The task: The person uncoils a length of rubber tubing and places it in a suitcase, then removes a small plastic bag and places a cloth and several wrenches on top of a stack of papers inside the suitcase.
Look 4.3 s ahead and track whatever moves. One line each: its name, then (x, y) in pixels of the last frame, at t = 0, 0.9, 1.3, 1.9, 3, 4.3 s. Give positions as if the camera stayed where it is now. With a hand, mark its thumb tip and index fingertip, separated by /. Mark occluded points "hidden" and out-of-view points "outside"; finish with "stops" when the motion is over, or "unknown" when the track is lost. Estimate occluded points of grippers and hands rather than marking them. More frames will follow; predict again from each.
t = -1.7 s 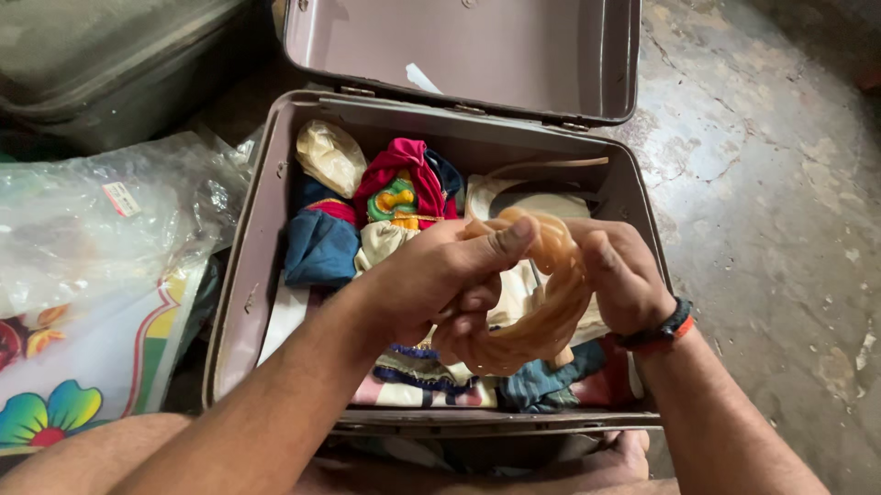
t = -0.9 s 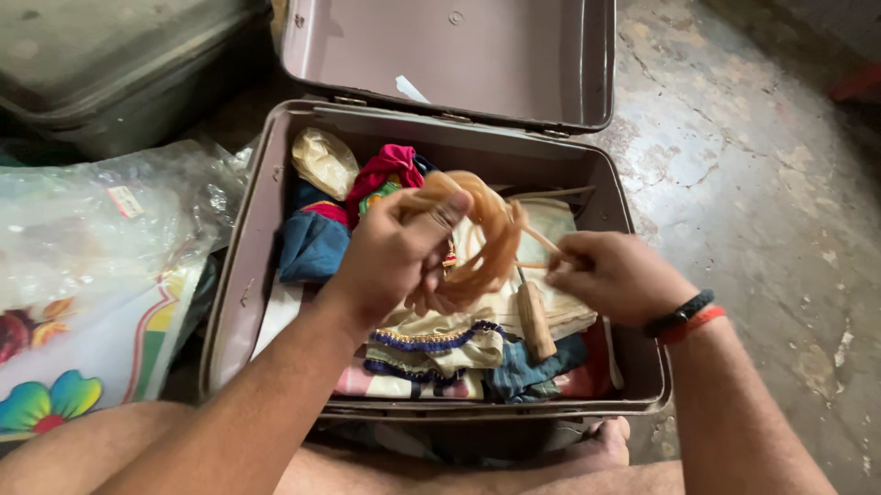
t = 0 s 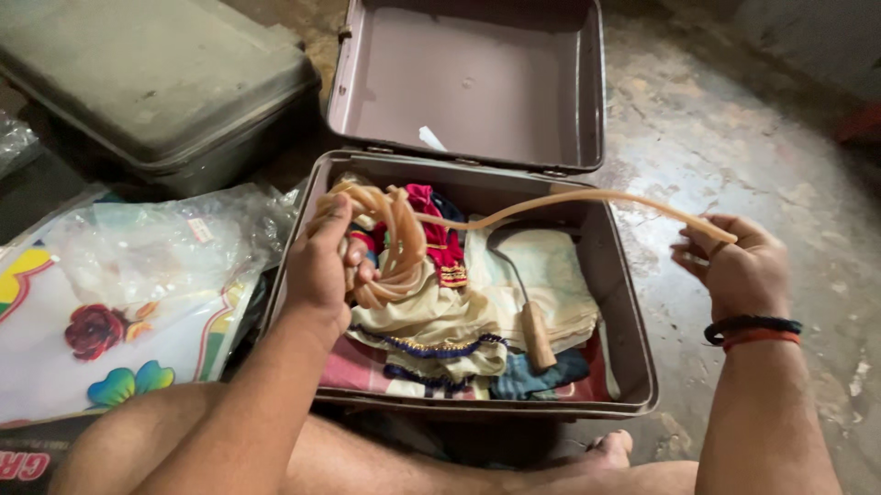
coil of tan rubber tubing: (385, 243) (404, 260) (443, 253) (477, 260) (517, 248) (520, 238)
left hand: (342, 195)/(355, 208) (372, 217)/(385, 233) (431, 215)/(434, 246) (425, 215)/(474, 232) (463, 245)/(455, 279) (495, 271)/(514, 251)
right hand: (704, 221)/(695, 218) (537, 243)/(522, 229) (537, 252)/(527, 239) (495, 274)/(491, 259) (532, 255)/(526, 248) (533, 233)/(532, 244)

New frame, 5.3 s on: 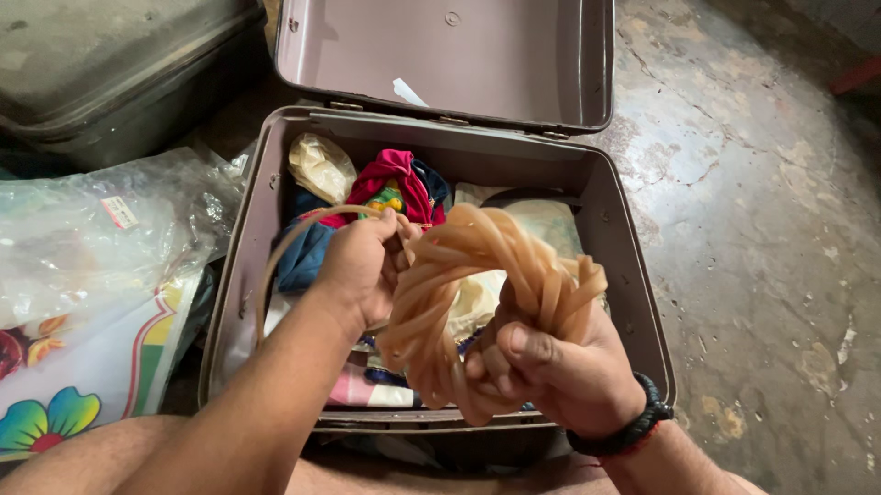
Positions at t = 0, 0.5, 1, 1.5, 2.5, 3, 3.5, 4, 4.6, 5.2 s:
coil of tan rubber tubing: (482, 296) (523, 260) (528, 261) (542, 254) (514, 260) (495, 276) (496, 275) (510, 263) (501, 257) (491, 266)
left hand: (390, 211)/(410, 228) (324, 171)/(341, 178) outside/(107, 53) (426, 194)/(405, 206) (456, 233)/(426, 215) (458, 235)/(446, 247) (499, 260)/(470, 264) (403, 200)/(411, 239) (435, 182)/(430, 216) (451, 213)/(455, 225)
right hand: (514, 327)/(497, 304) (573, 276)/(565, 289) (554, 250)/(569, 271) (567, 237)/(584, 260) (528, 260)/(528, 252) (489, 285)/(482, 271) (497, 275)/(501, 270) (549, 248)/(556, 280) (525, 248)/(517, 249) (511, 262)/(505, 266)

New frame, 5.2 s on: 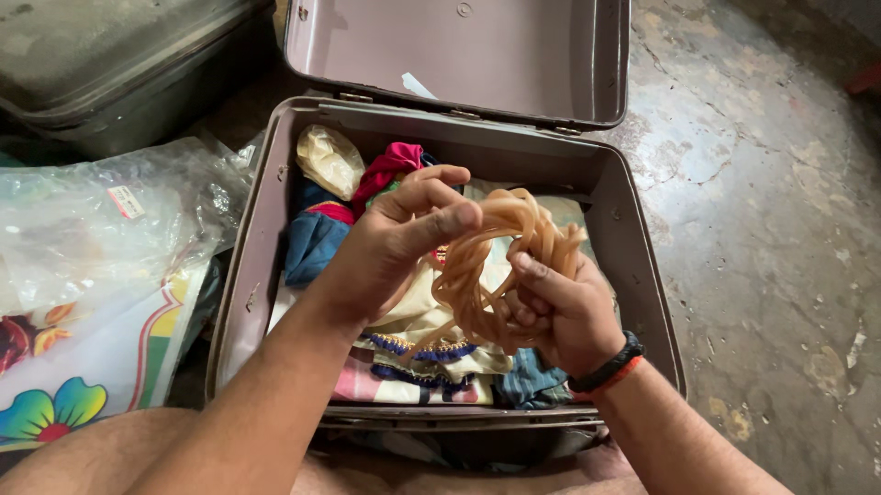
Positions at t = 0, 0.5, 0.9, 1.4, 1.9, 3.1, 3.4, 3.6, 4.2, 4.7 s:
coil of tan rubber tubing: (504, 261) (482, 269) (530, 245) (523, 229) (513, 246) (541, 331) (526, 305) (477, 276) (468, 270) (504, 279)
left hand: (468, 206)/(469, 218) (470, 203)/(511, 233) (470, 222)/(482, 237) (397, 163)/(411, 189) (452, 184)/(474, 236) (520, 237)/(538, 285) (525, 278)/(516, 307) (470, 266)/(481, 283) (456, 238)/(464, 255) (480, 255)/(486, 256)
right hand: (523, 257)/(516, 261) (502, 275)/(496, 262) (561, 231)/(546, 244) (550, 225)/(543, 235) (536, 237)/(526, 240) (606, 204)/(616, 211) (652, 192)/(670, 197) (636, 204)/(637, 206) (557, 231)/(557, 224) (505, 264)/(532, 221)

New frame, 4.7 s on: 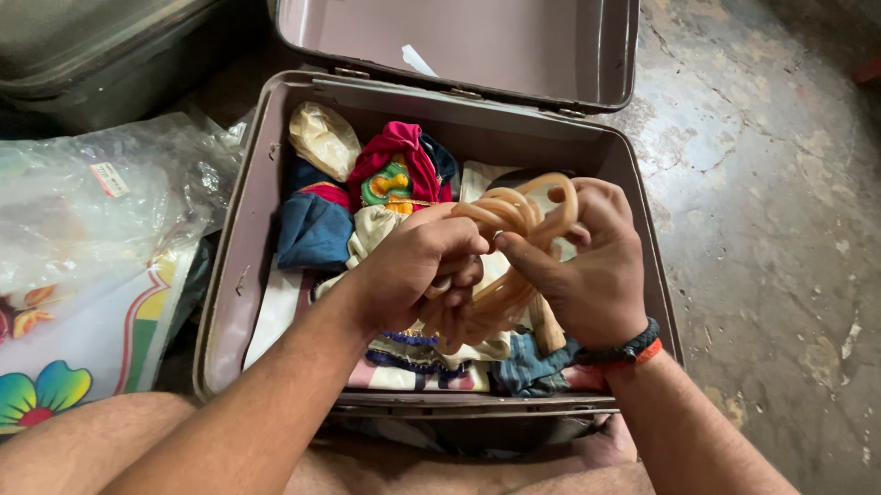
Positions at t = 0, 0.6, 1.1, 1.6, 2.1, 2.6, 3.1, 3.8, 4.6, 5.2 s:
coil of tan rubber tubing: (502, 261) (512, 271) (541, 275) (475, 218) (459, 217) (493, 228) (509, 226) (484, 236) (496, 232) (497, 245)
left hand: (478, 235)/(484, 237) (473, 249)/(507, 247) (466, 254)/(541, 232) (419, 195)/(480, 179) (428, 203)/(446, 195) (460, 204)/(470, 215) (502, 241)/(483, 181) (492, 221)/(499, 193) (486, 240)/(506, 197) (472, 225)/(460, 209)
right hand: (504, 245)/(534, 202) (561, 246)/(517, 228) (538, 245)/(523, 229) (564, 220)/(550, 237) (560, 236)/(538, 232) (569, 204)/(564, 187) (584, 194)/(586, 177) (505, 249)/(517, 233) (514, 247)/(496, 222) (550, 219)/(505, 246)

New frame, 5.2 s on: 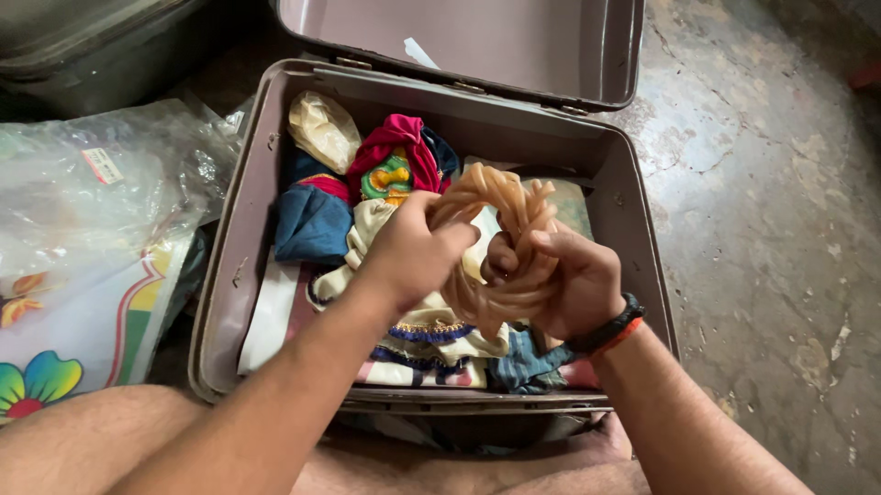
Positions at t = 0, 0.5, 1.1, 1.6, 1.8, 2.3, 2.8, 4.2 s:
coil of tan rubber tubing: (496, 245) (504, 245) (509, 244) (493, 244) (504, 238) (514, 249) (517, 257) (510, 245)
left hand: (470, 223)/(457, 207) (510, 317)/(503, 219) (499, 258)/(480, 214) (452, 216)/(484, 212) (474, 237)/(484, 240) (471, 254)/(510, 184) (493, 235)/(499, 218) (489, 253)/(465, 236)
right hand: (551, 219)/(504, 246) (525, 240)/(495, 267) (515, 269)/(526, 268) (497, 293)/(485, 270) (489, 292)/(496, 284) (534, 262)/(552, 282) (535, 249)/(554, 273) (506, 264)/(546, 284)

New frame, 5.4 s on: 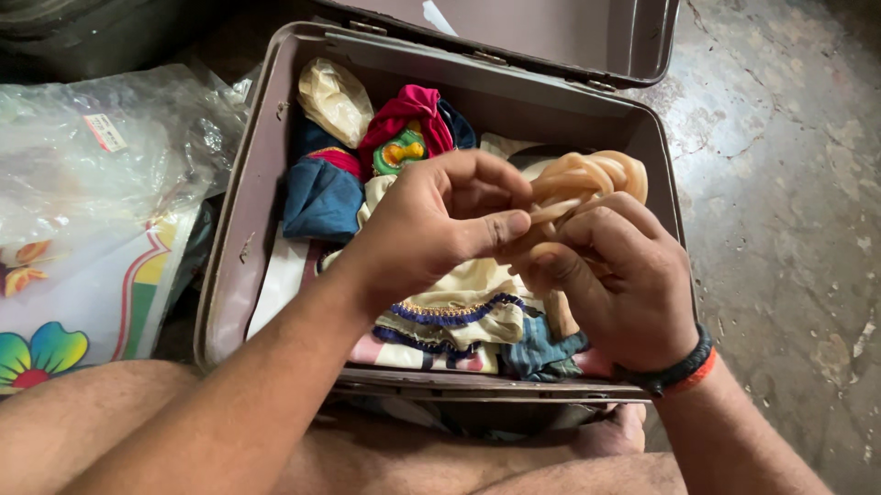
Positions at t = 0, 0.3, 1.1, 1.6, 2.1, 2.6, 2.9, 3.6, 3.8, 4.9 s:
coil of tan rubber tubing: (575, 203) (558, 229) (529, 269) (506, 266) (513, 255) (488, 234) (483, 263) (576, 173) (579, 185) (579, 185)
left hand: (527, 219)/(531, 192) (520, 258)/(543, 208) (516, 246)/(541, 211) (511, 250)/(525, 235) (526, 214)/(531, 206) (481, 195)/(478, 194) (496, 253)/(471, 190) (493, 220)/(483, 209) (481, 236)/(478, 246) (569, 221)/(561, 191)
right hand: (539, 250)/(562, 245) (544, 266)/(566, 260) (572, 254)/(556, 257) (539, 256)/(542, 245) (474, 291)/(522, 178) (464, 273)/(504, 182) (455, 311)/(490, 179) (610, 186)/(589, 187) (599, 226)/(592, 222) (594, 246)/(570, 180)

